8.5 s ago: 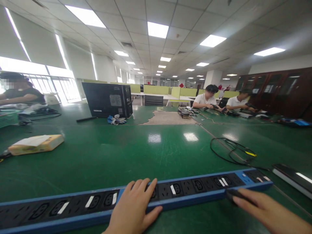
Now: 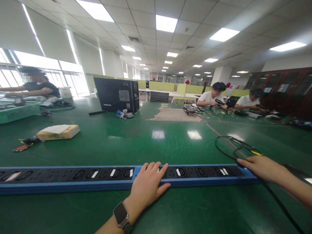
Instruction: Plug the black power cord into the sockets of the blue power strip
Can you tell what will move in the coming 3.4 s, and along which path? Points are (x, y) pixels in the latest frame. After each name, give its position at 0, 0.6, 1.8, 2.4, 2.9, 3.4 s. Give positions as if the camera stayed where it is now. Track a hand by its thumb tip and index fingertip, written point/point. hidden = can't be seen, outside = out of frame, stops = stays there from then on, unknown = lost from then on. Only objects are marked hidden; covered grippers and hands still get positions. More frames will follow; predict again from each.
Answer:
black power cord with plug: hidden (231, 164) (212, 169) (212, 169) (212, 169) (199, 164)
left hand: (168, 185)/(168, 165) (168, 184)/(168, 165) (179, 192)/(179, 163) (172, 186)/(173, 165) (173, 186)/(172, 164) (187, 191)/(185, 179)

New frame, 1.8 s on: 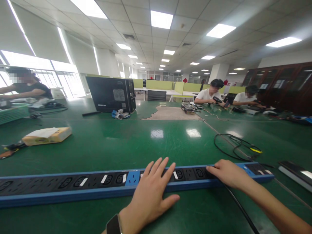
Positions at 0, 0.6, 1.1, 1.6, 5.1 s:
black power cord with plug: (212, 170) (212, 170) (211, 170) (197, 166) (164, 174)
left hand: (177, 197)/(176, 165) (170, 190)/(170, 167) (170, 190)/(169, 166) (185, 196)/(183, 183) (164, 164)/(171, 186)
right hand: (207, 165)/(218, 178) (207, 167)/(217, 179) (207, 167)/(217, 180) (192, 165)/(210, 177) unknown

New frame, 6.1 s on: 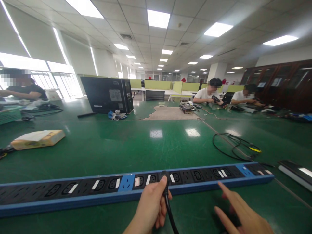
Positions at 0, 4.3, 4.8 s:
black power cord with plug: (164, 178) (169, 176) (170, 174)

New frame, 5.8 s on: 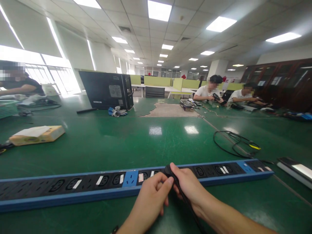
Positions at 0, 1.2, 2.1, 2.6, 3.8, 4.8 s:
black power cord with plug: (170, 172) (168, 174) (99, 139) (118, 171) (128, 178) (129, 177)
left hand: (173, 177)/(172, 191) (172, 177)/(170, 173) (103, 139)/(96, 132) unknown
right hand: (170, 162)/(171, 185) (176, 178)/(177, 198) unknown

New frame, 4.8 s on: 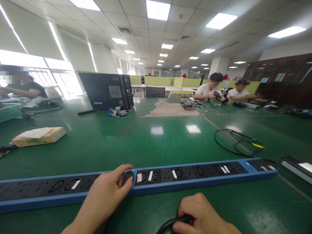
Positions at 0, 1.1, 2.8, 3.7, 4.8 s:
black power cord with plug: (127, 177) (122, 167) hidden (253, 165) (254, 160)
left hand: (133, 176)/(133, 171) (127, 169)/(125, 160) outside outside (165, 179)/(164, 166)

